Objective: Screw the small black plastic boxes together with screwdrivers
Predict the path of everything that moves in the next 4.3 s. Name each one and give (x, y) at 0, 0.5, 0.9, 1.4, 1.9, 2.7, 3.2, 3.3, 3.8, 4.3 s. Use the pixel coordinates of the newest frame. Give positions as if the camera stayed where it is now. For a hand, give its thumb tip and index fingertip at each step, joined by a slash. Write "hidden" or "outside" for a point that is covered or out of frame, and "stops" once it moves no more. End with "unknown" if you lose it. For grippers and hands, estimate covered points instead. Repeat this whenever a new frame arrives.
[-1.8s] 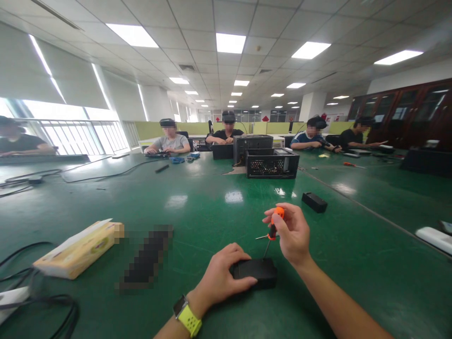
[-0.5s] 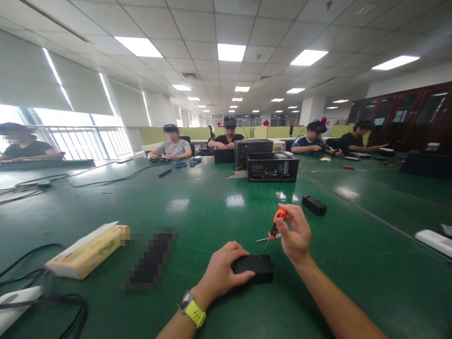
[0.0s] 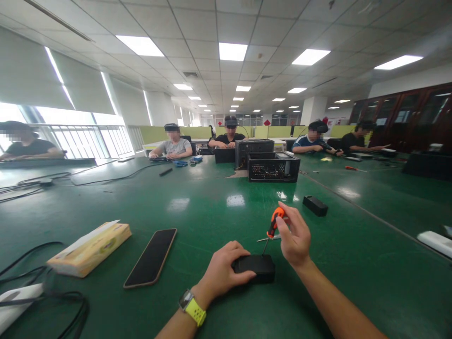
left hand: (255, 276)/(252, 259) (256, 279)/(252, 258) (256, 279)/(251, 259) (254, 278)/(251, 259) (251, 277)/(249, 259) (251, 277)/(249, 259) (244, 278)/(244, 260) stops

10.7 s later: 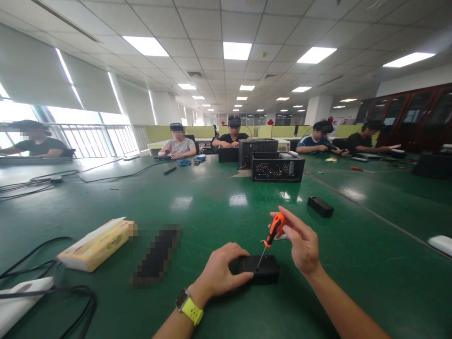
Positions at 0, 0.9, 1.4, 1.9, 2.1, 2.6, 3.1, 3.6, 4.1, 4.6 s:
orange and black screwdriver: (270, 237) (301, 222) (296, 236) (301, 234) (294, 242) (301, 237) (309, 231) stops
clear-handled tester screwdriver: (281, 237) (281, 237) (280, 237) (287, 248) (282, 244) (286, 235) (294, 237) (291, 238) stops
right hand: (282, 226)/(278, 210) (289, 219)/(289, 219) (285, 241)/(288, 238) (284, 237)/(290, 241) (283, 252)/(286, 245) (289, 234)/(277, 229) (287, 224)/(288, 230) (285, 229)/(291, 233) (285, 231)/(292, 234) (288, 238)/(295, 240)

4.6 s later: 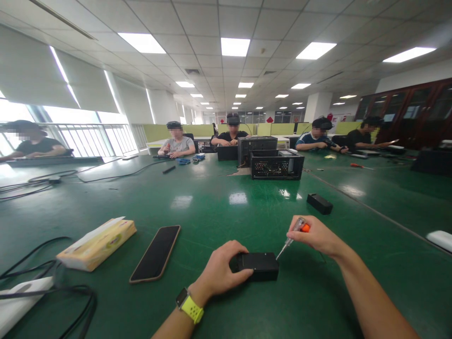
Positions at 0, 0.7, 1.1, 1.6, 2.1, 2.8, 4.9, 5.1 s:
orange and black screwdriver: (307, 229) (312, 234) (309, 241) (315, 240) (310, 243) (303, 232) (367, 207) (370, 213)
small black plastic box: (257, 266) (257, 266) (257, 266) (257, 266) (257, 266) (257, 266) (352, 232) (352, 232)
clear-handled tester screwdriver: (291, 238) (293, 248) (292, 252) (294, 253) (294, 254) (287, 233) (279, 227) (279, 227)
right hand: (287, 235)/(294, 237) (294, 242)/(304, 244) (292, 248)/(300, 255) (296, 248)/(308, 255) (294, 249)/(304, 257) (289, 232)/(294, 236) (350, 207)/(361, 209) (324, 203)/(335, 207)

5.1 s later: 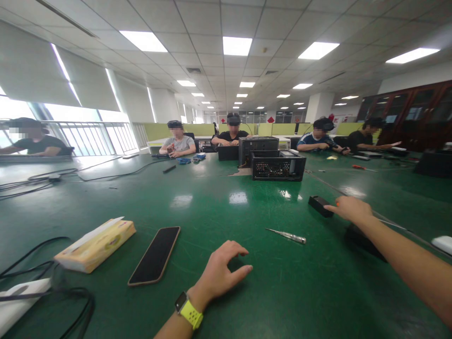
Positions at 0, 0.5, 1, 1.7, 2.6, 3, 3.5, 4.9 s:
orange and black screwdriver: (374, 217) (353, 215) (286, 257) (300, 230) (297, 238) (282, 229) (274, 228) (276, 230)
small black plastic box: (321, 205) (310, 204) (256, 263) (260, 270) stops
left hand: (250, 267)/(250, 257) (249, 262)/(248, 254) (251, 268)/(250, 250) (256, 276)/(253, 261) stops
right hand: (327, 205)/(338, 210) (314, 205)/(319, 206) (273, 270)/(265, 256) (291, 220)/(288, 220) (304, 219)/(306, 219) (279, 207)/(272, 206) (275, 215)/(272, 206) (276, 219)/(277, 205)

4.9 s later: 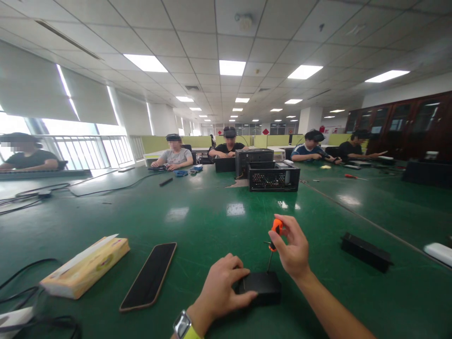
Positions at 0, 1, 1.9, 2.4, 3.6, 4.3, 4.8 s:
right hand: (272, 232)/(273, 218) (276, 231)/(276, 219) (280, 230)/(278, 217) (285, 229)/(280, 218) (292, 228)/(279, 221) (286, 229)/(279, 216) (287, 228)/(281, 220)

